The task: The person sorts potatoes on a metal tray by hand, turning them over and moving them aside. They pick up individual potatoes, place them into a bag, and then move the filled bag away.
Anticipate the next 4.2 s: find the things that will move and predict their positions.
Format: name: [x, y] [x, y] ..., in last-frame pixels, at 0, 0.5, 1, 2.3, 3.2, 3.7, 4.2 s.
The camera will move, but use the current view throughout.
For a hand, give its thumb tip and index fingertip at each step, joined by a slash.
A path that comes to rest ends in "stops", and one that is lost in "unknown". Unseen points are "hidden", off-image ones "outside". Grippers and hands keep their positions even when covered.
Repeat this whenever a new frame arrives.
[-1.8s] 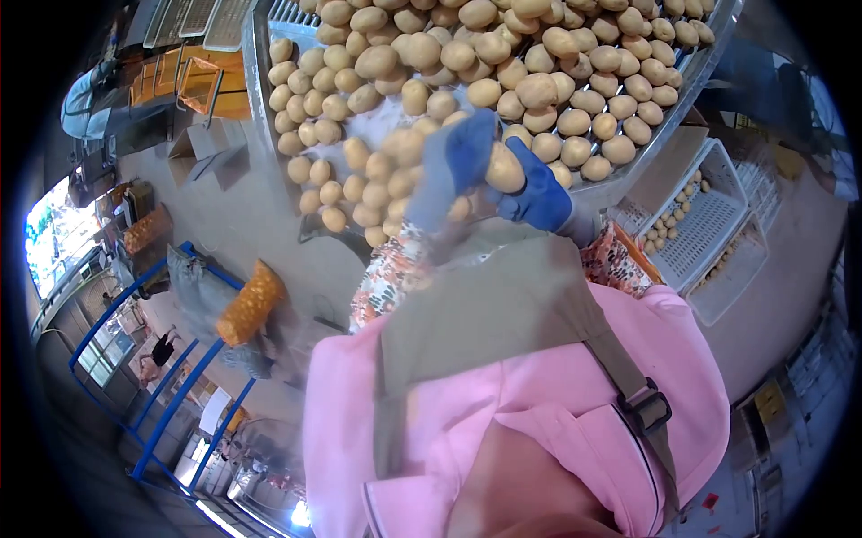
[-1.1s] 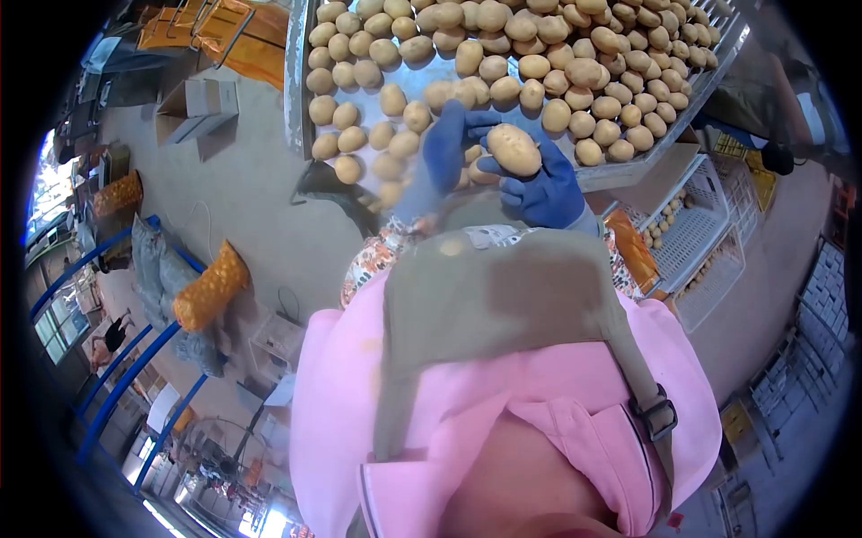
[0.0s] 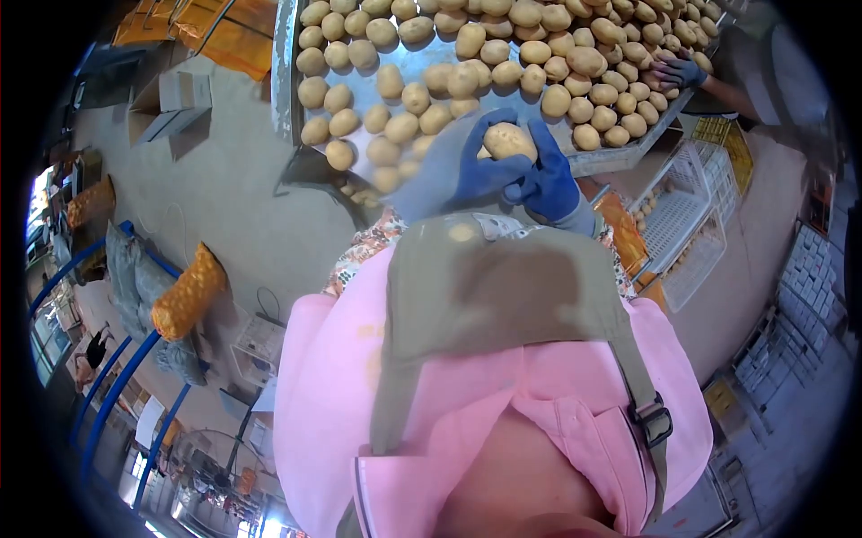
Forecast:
oval yellow potato: [509, 143] [514, 147] [501, 153] [510, 110] [550, 135] hidden hidden
left hand: [525, 167]/[513, 118] [497, 146]/[505, 129] [487, 136]/[500, 123] [404, 169]/[390, 134] [394, 116]/[376, 91] [433, 137]/[418, 106] [393, 173]/[373, 145]
right hand: [519, 160]/[522, 120] [536, 126]/[495, 147] [528, 124]/[483, 148] [504, 129]/[502, 98] [548, 154]/[545, 132] [520, 155]/[509, 142] [478, 142]/[475, 141]

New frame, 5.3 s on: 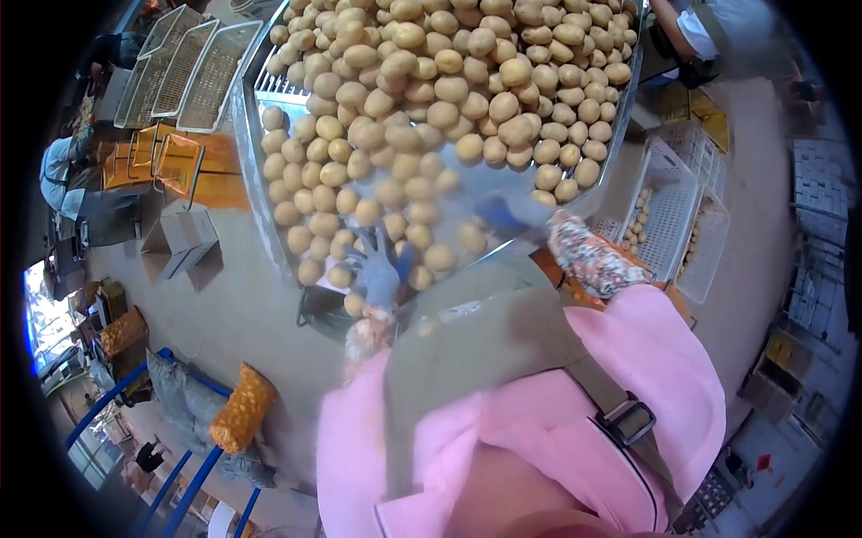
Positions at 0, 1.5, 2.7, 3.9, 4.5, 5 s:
large yellow potato: hidden hidden hidden [409, 274] [400, 290] [397, 293]
left hand: [404, 246]/[371, 226] [429, 273]/[410, 244] [401, 250]/[383, 230] [417, 275]/[415, 252] [399, 297]/[406, 261] [410, 308]/[410, 280]
right hand: [486, 196]/[480, 183] [458, 246]/[444, 240] [455, 240]/[451, 228] [423, 254]/[417, 236] [403, 305]/[393, 262] [410, 287]/[391, 276]

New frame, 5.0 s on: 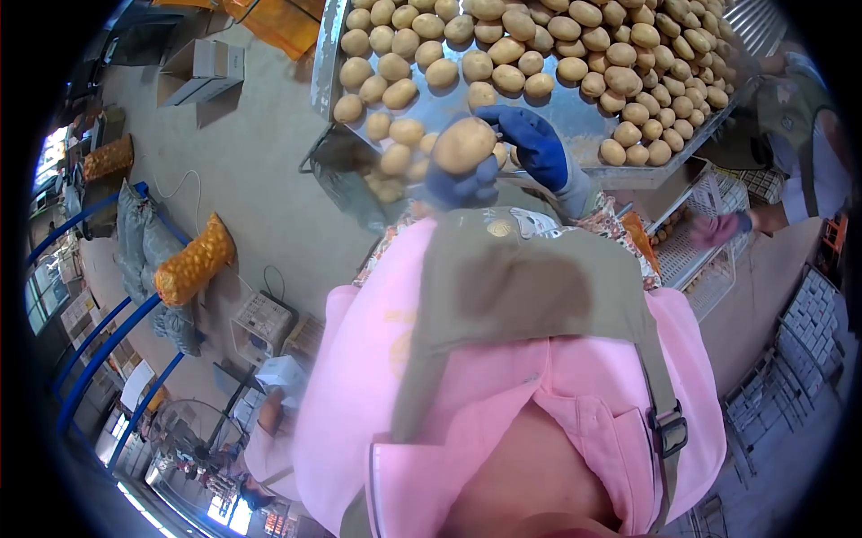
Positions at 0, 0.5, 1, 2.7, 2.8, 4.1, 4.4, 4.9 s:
left hand: [471, 167]/[486, 138] [476, 147]/[495, 132] [496, 163]/[507, 134] [436, 149]/[418, 127] [446, 161]/[427, 133] [431, 138]/[417, 111] [455, 147]/[436, 112] [459, 151]/[430, 117]
right hand: [498, 134]/[477, 117] [517, 112]/[509, 101] [510, 107]/[498, 99] [527, 145]/[533, 120] [497, 148]/[501, 125] [488, 143]/[490, 112] [521, 121]/[524, 107] [504, 157]/[501, 125]

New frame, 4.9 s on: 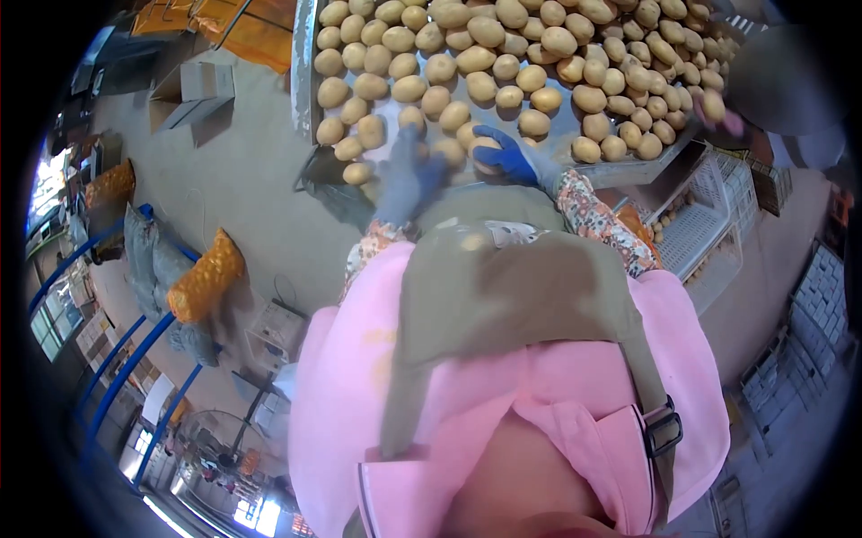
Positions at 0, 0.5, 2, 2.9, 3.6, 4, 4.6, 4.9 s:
oval yellow potato: [486, 153] [526, 143] [480, 154] [496, 162] [503, 163] [501, 156] hidden hidden
left hand: [440, 165]/[409, 133] [395, 185]/[368, 163] [483, 156]/[485, 130] [555, 228]/[567, 205] [495, 157]/[494, 148] [484, 136]/[490, 137] [436, 142]/[421, 115] [432, 175]/[413, 146]
right hand: [484, 167]/[480, 134] [543, 124]/[506, 136] [470, 179]/[478, 115] [507, 130]/[487, 140] [515, 139]/[485, 142] [515, 156]/[495, 150] [507, 143]/[521, 125] [516, 153]/[513, 133]

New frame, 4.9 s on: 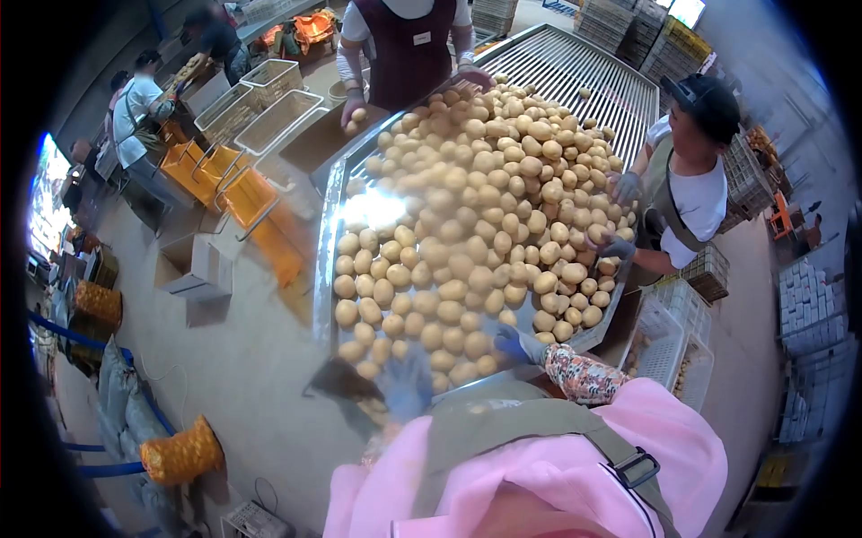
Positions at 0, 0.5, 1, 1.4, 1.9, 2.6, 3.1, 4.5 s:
left hand: [431, 383]/[413, 360] [432, 361]/[410, 337] [393, 386]/[362, 370] [426, 350]/[403, 329] [396, 380]/[368, 362] [388, 362]/[366, 341] [426, 363]/[400, 338] [413, 381]/[395, 358]
right hand: [495, 354]/[489, 340] [460, 330]/[458, 326] [465, 361]/[456, 341] [449, 336]/[440, 323] [464, 365]/[453, 347] [465, 370]/[466, 347] [504, 295]/[501, 292] [507, 338]/[505, 334]

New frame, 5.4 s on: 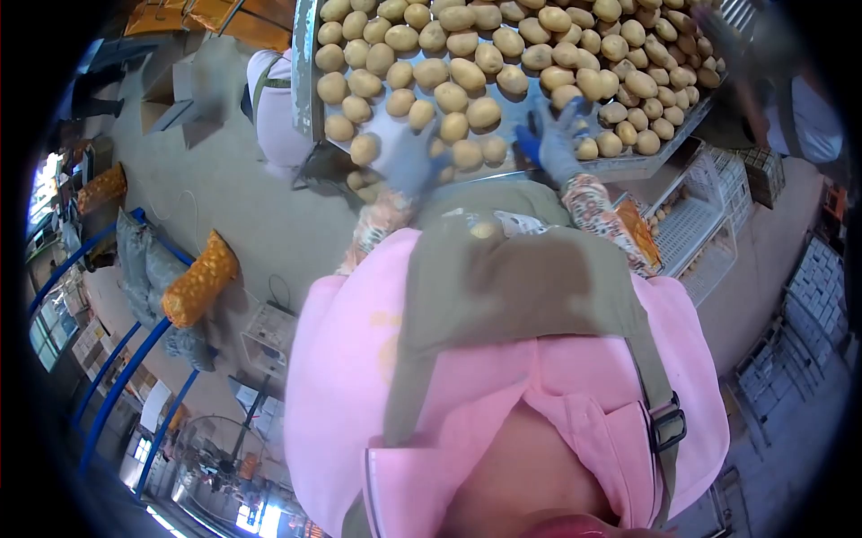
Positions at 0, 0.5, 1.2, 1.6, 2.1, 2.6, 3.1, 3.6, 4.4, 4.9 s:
round yellow potato: [423, 117] [411, 158] [370, 150] [390, 158] [392, 156] hidden hidden hidden hidden hidden
oval yellow potato: hidden hidden hidden hidden hidden [493, 159] [506, 126] [522, 117] hidden hidden
left hand: [451, 155]/[438, 125] [420, 158]/[430, 144] [368, 145]/[366, 131] [386, 153]/[379, 140] [411, 178]/[407, 158] [410, 166]/[404, 146] [430, 161]/[427, 135] [375, 90]/[356, 68] [371, 106]/[360, 93] [426, 160]/[405, 128]
right hand: [520, 128]/[539, 99] [527, 147]/[521, 141] [550, 132]/[545, 123] [536, 118]/[532, 104] [547, 121]/[546, 102] [483, 161]/[462, 144] [484, 146]/[483, 119] [520, 138]/[514, 119] [488, 154]/[502, 131] [461, 179]/[445, 166]

